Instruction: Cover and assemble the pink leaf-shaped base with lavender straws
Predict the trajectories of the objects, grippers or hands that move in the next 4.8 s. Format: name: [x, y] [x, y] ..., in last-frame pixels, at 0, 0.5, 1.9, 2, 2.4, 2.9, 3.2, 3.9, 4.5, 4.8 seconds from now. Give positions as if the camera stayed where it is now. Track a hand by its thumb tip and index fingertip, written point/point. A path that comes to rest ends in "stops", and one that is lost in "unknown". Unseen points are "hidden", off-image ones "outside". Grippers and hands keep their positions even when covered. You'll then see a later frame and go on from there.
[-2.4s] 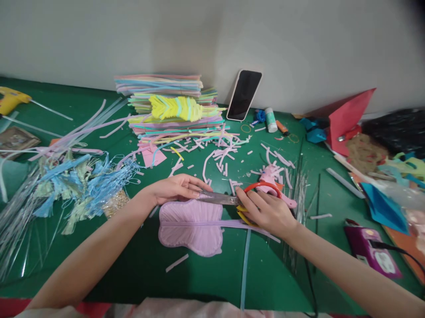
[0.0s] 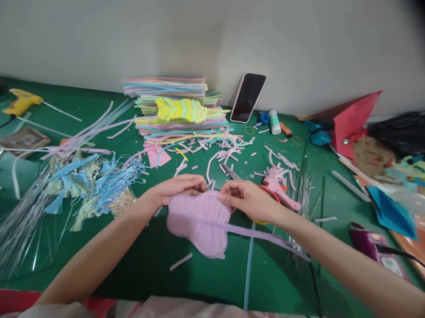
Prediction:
lavender-pink leaf-shaped base with stem: [201, 222] [226, 162] [231, 159] [231, 157] [230, 157] [213, 166] [214, 165] [198, 168] [222, 157] [218, 165]
scissors with red and yellow handles: [238, 179] [238, 179] [238, 179] [238, 179] [238, 179] [238, 179] [238, 179] [248, 190] [277, 189] [269, 196]
left hand: [205, 177]/[204, 187] [202, 172]/[208, 169] [211, 177]/[215, 189] [211, 178]/[214, 189] [208, 174]/[212, 183] [207, 172]/[206, 163] [206, 172]/[206, 163] [192, 169]/[196, 160] [198, 155]/[206, 158] [207, 172]/[207, 162]
right hand: [216, 198]/[222, 201] [254, 169]/[254, 173] [256, 178]/[256, 175] [256, 178]/[255, 176] [253, 178]/[253, 175] [234, 185]/[225, 187] [214, 197]/[211, 200] [259, 202]/[257, 182] [274, 202]/[276, 183] [273, 206]/[263, 190]

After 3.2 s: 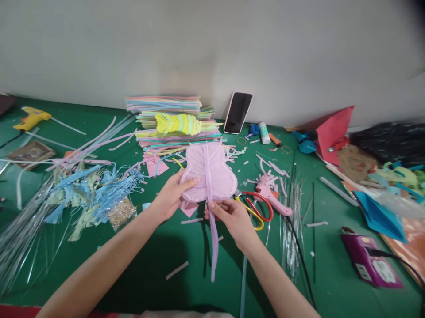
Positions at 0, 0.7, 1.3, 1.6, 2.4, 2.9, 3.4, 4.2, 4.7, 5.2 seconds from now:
lavender-pink leaf-shaped base with stem: [208, 173] [193, 176] [215, 166] [211, 173] [215, 177] [217, 174] [216, 177] [208, 178] [221, 177] [222, 179]
scissors with red and yellow handles: [250, 203] [242, 197] [264, 194] [259, 201] [255, 201] [257, 201] [253, 197] [243, 222] [260, 232] [260, 232]
left hand: [200, 180]/[201, 172] [187, 177]/[192, 169] [192, 165]/[200, 167] [201, 180]/[201, 171] [206, 182]/[207, 174] [204, 184]/[206, 174] [207, 184]/[207, 175] [183, 195]/[198, 189] [196, 201]/[208, 197] [208, 184]/[207, 175]
right hand: [208, 203]/[206, 206] [252, 208]/[251, 190] [263, 207]/[264, 189] [263, 211]/[253, 196] [258, 208]/[252, 193] [266, 205]/[258, 193] [259, 192]/[259, 195] [248, 221]/[252, 214] [220, 202]/[218, 202] [217, 208]/[217, 203]

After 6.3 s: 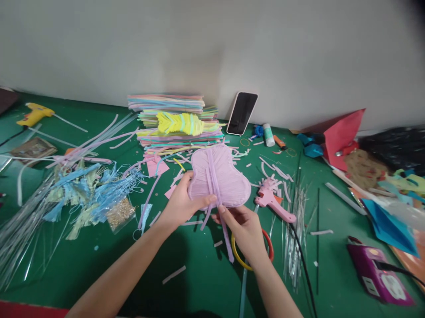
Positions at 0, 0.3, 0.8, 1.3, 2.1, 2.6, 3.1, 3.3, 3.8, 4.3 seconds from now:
lavender-pink leaf-shaped base with stem: [216, 178] [216, 182] [216, 184] [212, 186] [203, 212] stops
short lavender straw piece: hidden hidden [188, 164] [197, 184] [162, 211] [198, 202] [198, 218] [193, 242] [152, 216] hidden
lavender straw piece: hidden hidden hidden hidden hidden [218, 194] [217, 196] [222, 196] [234, 196] [221, 198]
left hand: [213, 196]/[203, 176] [199, 194]/[204, 187] [199, 176]/[194, 185] [193, 171]/[192, 181] [166, 188]/[160, 197] [204, 195]/[199, 205] [201, 205]/[193, 211] [196, 214]/[184, 227] [169, 191]/[152, 207] [190, 188]/[185, 184]
right hand: [218, 208]/[217, 208] [218, 207]/[217, 204] [218, 207]/[219, 206] [215, 211]/[213, 209] [219, 233]/[217, 228] [222, 215]/[225, 215] [223, 212]/[223, 209] [230, 210]/[232, 210] [241, 205]/[244, 213] [227, 208]/[229, 215]

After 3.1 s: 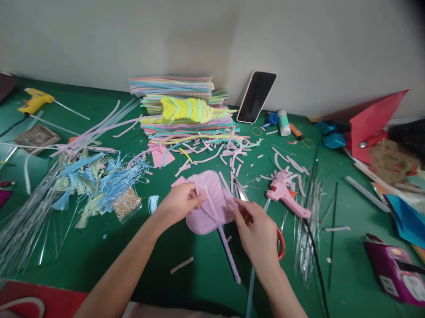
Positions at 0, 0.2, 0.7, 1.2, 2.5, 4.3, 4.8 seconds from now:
lavender-pink leaf-shaped base with stem: [209, 204] [209, 204] [209, 204] [209, 204] [200, 180] [208, 192] [205, 194]
short lavender straw piece: [206, 210] [201, 236] [159, 208] hidden hidden hidden hidden
lavender straw piece: [226, 188] [232, 188] [245, 189] [231, 190] [251, 197] [251, 197] hidden
left hand: [209, 198]/[201, 203] [204, 207]/[192, 220] [176, 182]/[158, 198] [197, 180]/[192, 175] [190, 141]/[209, 157] [214, 175]/[207, 162] [213, 180]/[203, 162]
right hand: [233, 205]/[232, 202] [241, 203]/[242, 203] [253, 199]/[255, 207] [238, 201]/[239, 208] [218, 200]/[215, 192] [235, 198]/[226, 199] [235, 194]/[255, 172]

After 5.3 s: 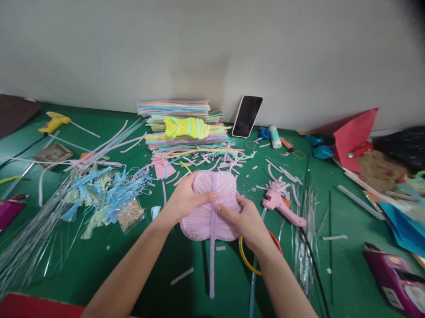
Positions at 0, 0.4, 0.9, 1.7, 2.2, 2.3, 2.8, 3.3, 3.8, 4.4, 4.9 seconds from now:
lavender-pink leaf-shaped base with stem: [212, 208] [218, 202] [218, 197] [219, 190] [220, 184] [221, 183] [229, 186] [238, 186] [233, 185] stops
left hand: [220, 195]/[212, 177] [219, 199]/[212, 176] [218, 202]/[212, 182] [219, 213]/[215, 205] [213, 205]/[210, 200] [213, 206]/[211, 202] [202, 201]/[208, 196] [216, 206]/[212, 206] [219, 207]/[216, 207] [213, 213]/[211, 210] [214, 210]/[211, 210]
right hand: [215, 207]/[215, 198] [222, 201]/[221, 193] [220, 197]/[219, 193] [222, 188]/[223, 185] [227, 186]/[227, 180] [228, 186]/[229, 179] [249, 187]/[229, 178] [239, 191]/[238, 177] [235, 189]/[232, 184] [232, 189]/[228, 180] [232, 189]/[228, 179]

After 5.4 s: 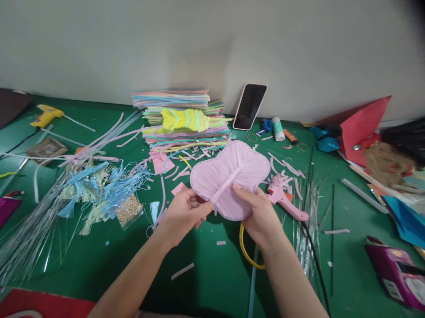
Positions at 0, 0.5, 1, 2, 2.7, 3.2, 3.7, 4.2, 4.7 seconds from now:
lavender-pink leaf-shaped base with stem: [230, 179] [230, 179] [230, 178] [227, 180] [220, 193] [207, 203] [195, 216] stops
left hand: [215, 205]/[211, 204] [214, 202]/[211, 202] [215, 202]/[212, 202] [212, 206]/[209, 211] [201, 190]/[204, 186] [199, 193]/[201, 194] [184, 202]/[177, 206] [184, 203]/[180, 207] [161, 187]/[160, 192]
right hand: [233, 183]/[229, 173] [232, 184]/[229, 175] [231, 182]/[231, 174] [229, 184]/[226, 175] [224, 198]/[220, 193] [225, 190]/[225, 194] [214, 203]/[215, 206] [243, 177]/[241, 180] [233, 186]/[232, 188]

